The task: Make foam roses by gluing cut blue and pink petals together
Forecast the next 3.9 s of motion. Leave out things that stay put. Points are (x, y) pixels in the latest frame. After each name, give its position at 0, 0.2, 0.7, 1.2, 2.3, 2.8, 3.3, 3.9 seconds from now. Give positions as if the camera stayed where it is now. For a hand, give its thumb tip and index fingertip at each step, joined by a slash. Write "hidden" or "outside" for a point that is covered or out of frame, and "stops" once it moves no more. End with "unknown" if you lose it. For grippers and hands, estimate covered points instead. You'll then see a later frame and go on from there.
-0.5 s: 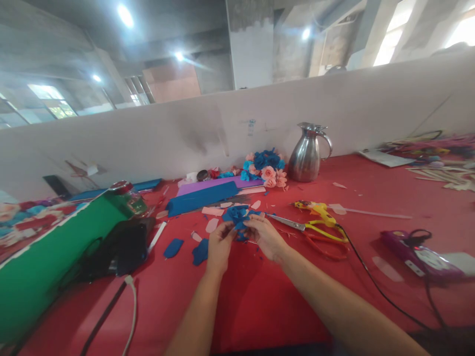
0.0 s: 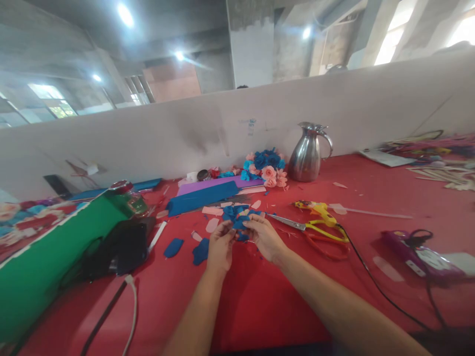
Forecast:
left hand: (238, 230)/(232, 224) (236, 229)/(230, 222) (240, 227)/(235, 223) (240, 228)/(238, 223) (237, 230)/(239, 225) (241, 231)/(240, 221) (248, 229)/(248, 224) (246, 230)/(244, 224)

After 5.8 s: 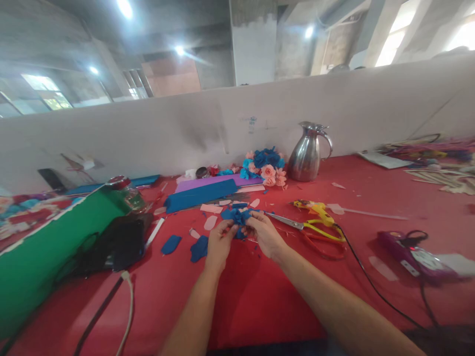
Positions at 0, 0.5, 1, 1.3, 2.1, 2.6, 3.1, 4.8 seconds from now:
blue foam rose: (240, 217) (237, 217) (235, 217) (235, 215) (237, 216) (237, 216) (236, 214) (227, 224)
left hand: (238, 225)/(240, 223) (238, 226)/(239, 225) (234, 225)/(234, 225) (233, 225)/(234, 221) (237, 226)/(237, 221) (238, 226)/(238, 221) (236, 224)/(233, 219) (246, 234)/(241, 230)
right hand: (244, 221)/(246, 224) (246, 215)/(249, 221) (241, 227)/(242, 225) (244, 223)/(245, 222) (248, 214)/(248, 219) (248, 209)/(248, 218) (244, 216)/(248, 223) (275, 234)/(270, 231)

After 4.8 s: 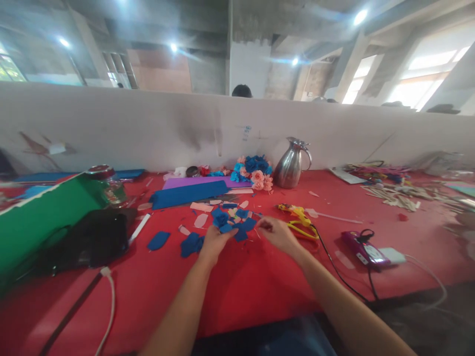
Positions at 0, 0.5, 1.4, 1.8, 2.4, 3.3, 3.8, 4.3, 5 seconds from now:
blue foam rose: (221, 220) (224, 219) (228, 222) (231, 222) (232, 225) (230, 222) (238, 231) (238, 225) (224, 213)
yellow hot glue gun: (297, 212) (297, 212) (299, 204) (275, 238) (266, 241) (287, 220) (295, 211) stops
left hand: (239, 229)/(234, 226) (241, 231)/(237, 229) (241, 237)/(237, 232) (239, 241)/(236, 240) (238, 242)/(234, 242) (240, 240)/(238, 237) (244, 237)/(242, 231) (245, 234)/(241, 225) (232, 220)/(231, 225)
right hand: (263, 231)/(259, 229) (295, 235)/(287, 232) (299, 203)/(296, 208) (272, 252)/(272, 245) (266, 253)/(266, 246) unknown

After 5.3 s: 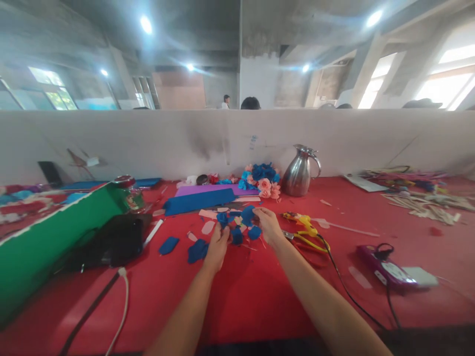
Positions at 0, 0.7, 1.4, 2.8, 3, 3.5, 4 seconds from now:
blue foam rose: (232, 218) (237, 210) (233, 207) (243, 214) stops

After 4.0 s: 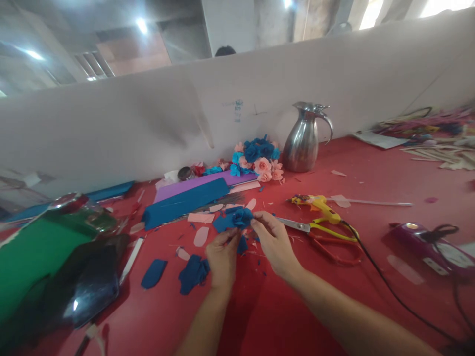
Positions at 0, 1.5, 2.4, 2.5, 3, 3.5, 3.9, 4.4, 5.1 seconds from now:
blue foam rose: (240, 218) (233, 222) (246, 225) (246, 224) (255, 217) (254, 218) (250, 219) (246, 219) (240, 225)
left hand: (240, 232)/(240, 229) (237, 235)/(239, 234) (243, 240)/(251, 239) (244, 240)/(251, 238) (222, 323)/(229, 304) (148, 352)/(156, 317) outside (240, 229)/(247, 233) (236, 231)/(241, 227)
right hand: (251, 220)/(250, 223) (240, 233)/(240, 228) (239, 236)/(237, 231) (239, 236)/(238, 230) (248, 228)/(247, 224) (247, 231)/(244, 226) (242, 235)/(239, 230) (238, 232)/(236, 229) (246, 221)/(243, 229)

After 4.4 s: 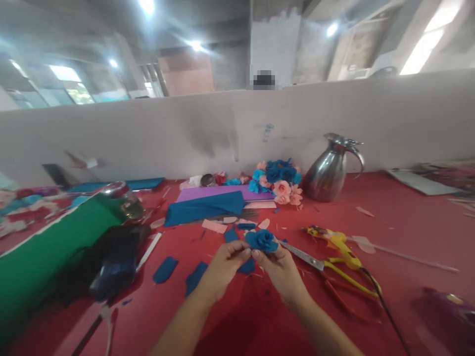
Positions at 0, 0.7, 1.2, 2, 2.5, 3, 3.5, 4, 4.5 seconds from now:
blue foam rose: (261, 240) (255, 245) (256, 246) (254, 248) (253, 240) (250, 237) (241, 232) stops
yellow hot glue gun: (336, 240) (336, 240) (336, 240) (336, 240) (336, 240) (336, 221) (284, 232) (274, 238) (276, 237)
left hand: (255, 250)/(260, 254) (250, 249)/(254, 246) (248, 250)/(248, 256) (252, 256)/(253, 261) (250, 252)/(246, 251) (246, 249)/(243, 248) (238, 242)/(234, 245) stops
right hand: (253, 252)/(251, 248) (262, 243)/(257, 249) (263, 243)/(259, 249) (261, 246)/(260, 253) (332, 229)/(332, 233) (333, 236)/(334, 235) (279, 242)/(284, 236) (271, 251)/(275, 240) (273, 251)/(279, 245)

